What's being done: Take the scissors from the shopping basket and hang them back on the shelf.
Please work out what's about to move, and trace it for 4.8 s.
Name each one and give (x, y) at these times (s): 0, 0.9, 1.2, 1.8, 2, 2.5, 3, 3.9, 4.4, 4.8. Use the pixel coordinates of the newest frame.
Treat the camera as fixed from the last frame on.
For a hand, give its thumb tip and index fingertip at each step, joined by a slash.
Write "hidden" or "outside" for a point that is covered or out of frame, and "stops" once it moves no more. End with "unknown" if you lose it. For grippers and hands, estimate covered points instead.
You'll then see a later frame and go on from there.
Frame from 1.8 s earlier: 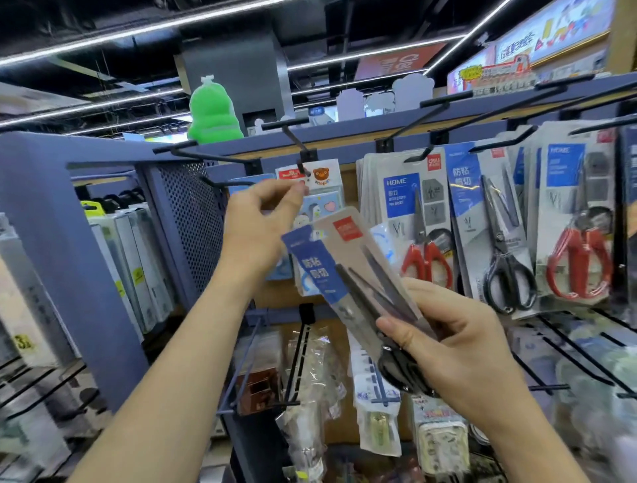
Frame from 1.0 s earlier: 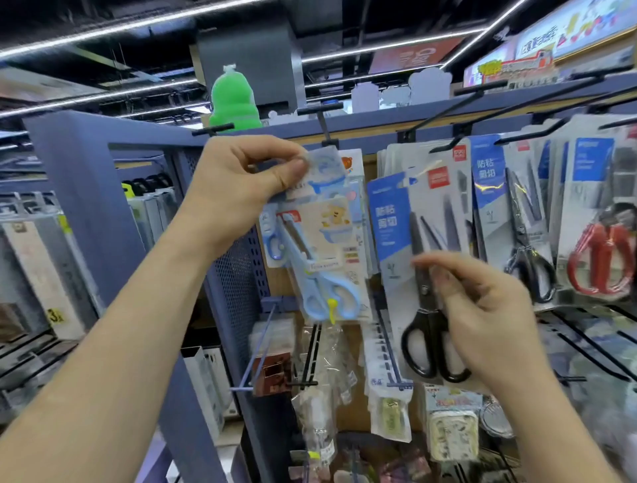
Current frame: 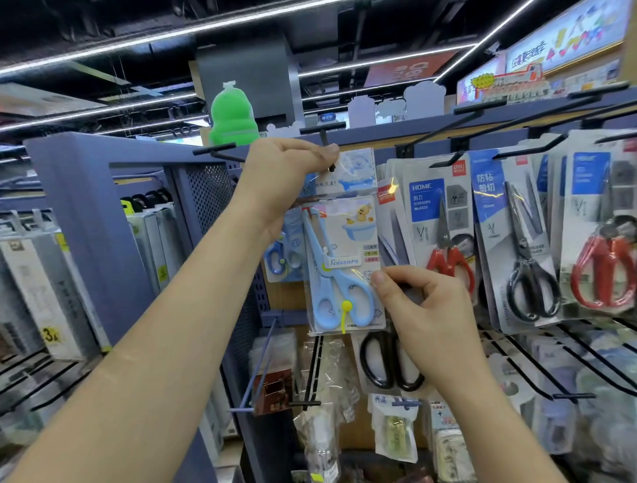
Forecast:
light blue baby scissors pack: (341, 242) (333, 230) (336, 231) (336, 231) (336, 231) (336, 231) (336, 231) (336, 231) hidden hidden
black non-stick scissors pack: (393, 284) (434, 285) (432, 299) (513, 323) (592, 278) (598, 252) (563, 252) (529, 237) hidden hidden
left hand: (340, 153)/(342, 165) (330, 206)/(323, 178) (329, 203)/(333, 207) (515, 212)/(508, 217) (582, 161)/(569, 164) (565, 121)/(562, 131) (532, 177)/(516, 141) (532, 341)/(550, 333) outside outside
right hand: (372, 274)/(370, 281) (441, 283)/(473, 252) (440, 289)/(461, 252) (528, 333)/(508, 303) (601, 315)/(576, 332) (622, 265)/(583, 286) (560, 291)/(575, 250) (593, 358)/(602, 321) unknown

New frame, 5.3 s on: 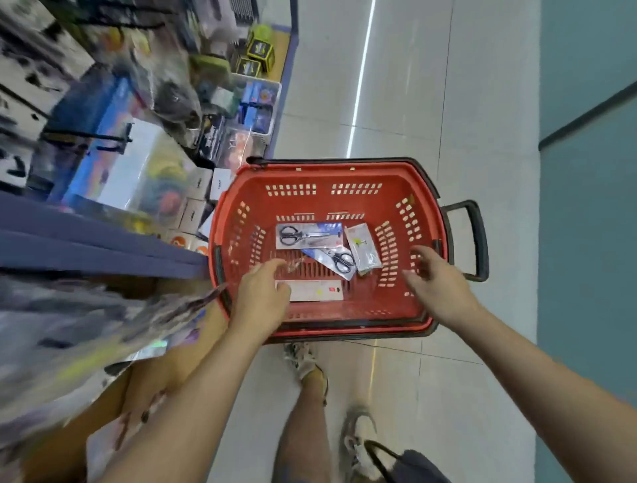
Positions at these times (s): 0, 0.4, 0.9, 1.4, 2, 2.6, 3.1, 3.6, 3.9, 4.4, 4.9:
green scissors pack: (362, 248) (357, 241) (357, 244) (359, 243) (357, 227) (358, 232) (359, 249) (361, 244) (364, 235) (380, 197) (373, 107)
navy-handled scissors pack: (309, 236) (309, 236) (309, 236) (305, 243) (355, 244) (364, 253) (355, 254) (357, 248) (360, 251) (378, 225) (574, 79)
black-handled scissors pack: (311, 291) (311, 291) (311, 291) (311, 291) (311, 291) (318, 279) (331, 229) (354, 245) (362, 236) (385, 200) outside
black-handled scissors pack: (331, 260) (331, 260) (331, 260) (331, 260) (331, 260) (331, 260) (331, 260) (331, 260) (324, 252) (313, 243) (393, 80)
left hand: (278, 284)/(284, 263) (302, 274)/(301, 265) (322, 307)/(317, 289) (308, 254)/(312, 234) (351, 271)/(357, 253) (316, 286)/(314, 266) (316, 253)/(324, 232) (333, 253)/(341, 237) (321, 251)/(328, 235) (297, 242)/(304, 237) (364, 118)/(378, 93)
right hand: (401, 273)/(410, 248) (349, 262)/(364, 237) (345, 266)/(364, 241) (362, 254)/(364, 254) (351, 242)/(351, 249) (365, 244)/(367, 244) (365, 241)/(360, 245) (361, 244)/(360, 243) (371, 234)/(373, 241) (392, 212)/(392, 213) outside

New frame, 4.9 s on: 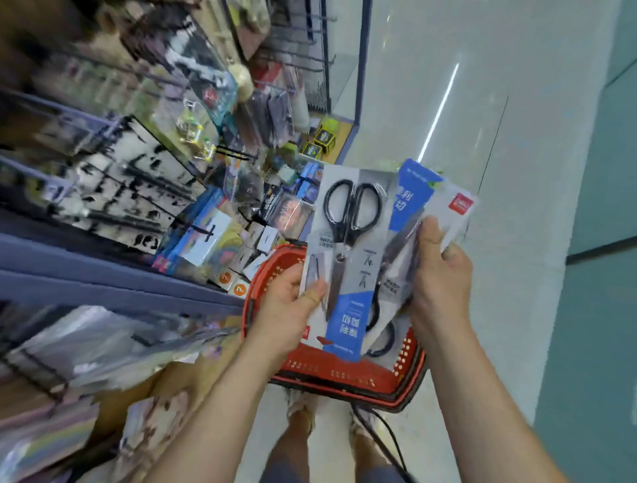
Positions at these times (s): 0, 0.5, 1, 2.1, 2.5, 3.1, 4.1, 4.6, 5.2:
green scissors pack: (344, 256) (178, 112) hidden hidden hidden hidden hidden hidden hidden
navy-handled scissors pack: (393, 314) (288, 346) hidden hidden hidden hidden hidden hidden hidden
black-handled scissors pack: (413, 244) (285, 201) hidden hidden hidden hidden hidden hidden hidden
black-handled scissors pack: (343, 261) outside hidden hidden hidden hidden hidden hidden hidden
left hand: (318, 284)/(329, 271) outside/(0, 393) unknown
right hand: (421, 216)/(398, 232) (266, 211)/(252, 184) unknown

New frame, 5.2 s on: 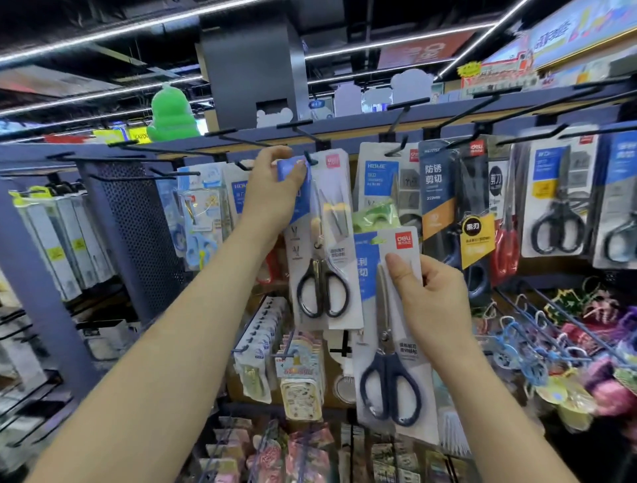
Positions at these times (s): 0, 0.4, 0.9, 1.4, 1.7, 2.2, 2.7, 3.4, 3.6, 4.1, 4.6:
green scissors pack: (376, 221) (436, 199) (408, 198) (589, 274) outside outside outside outside outside outside outside
navy-handled scissors pack: (390, 334) (427, 299) (406, 305) (475, 265) (599, 253) outside outside (589, 218) outside outside outside
left hand: (303, 164)/(296, 153) (311, 189)/(294, 170) (411, 261)/(385, 229) (459, 221)/(463, 199) (593, 195)/(595, 173) outside outside (563, 213)/(583, 161) (605, 208)/(617, 138) outside outside
right hand: (392, 252)/(380, 276) (462, 226)/(443, 244) (431, 229)/(414, 254) (581, 280)/(576, 278) outside outside outside outside outside outside outside

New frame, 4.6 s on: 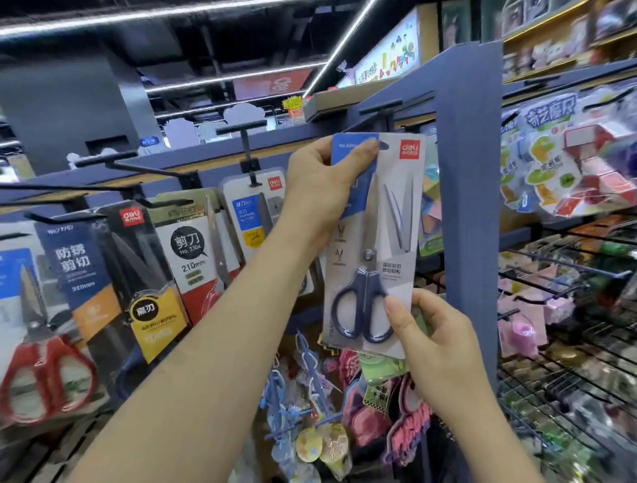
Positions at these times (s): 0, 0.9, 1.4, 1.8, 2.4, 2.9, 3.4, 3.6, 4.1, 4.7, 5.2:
green scissors pack: (388, 354) (410, 279) (323, 321) (185, 405) hidden hidden outside outside outside outside outside
navy-handled scissors pack: (373, 244) (339, 230) (346, 224) stops
left hand: (373, 144)/(374, 148) (326, 191)/(313, 181) (297, 275)/(292, 269) (141, 419)/(127, 403) unknown
right hand: (391, 299)/(376, 307) (416, 329)/(423, 263) (358, 322)/(362, 285) (246, 329)/(249, 321) unknown

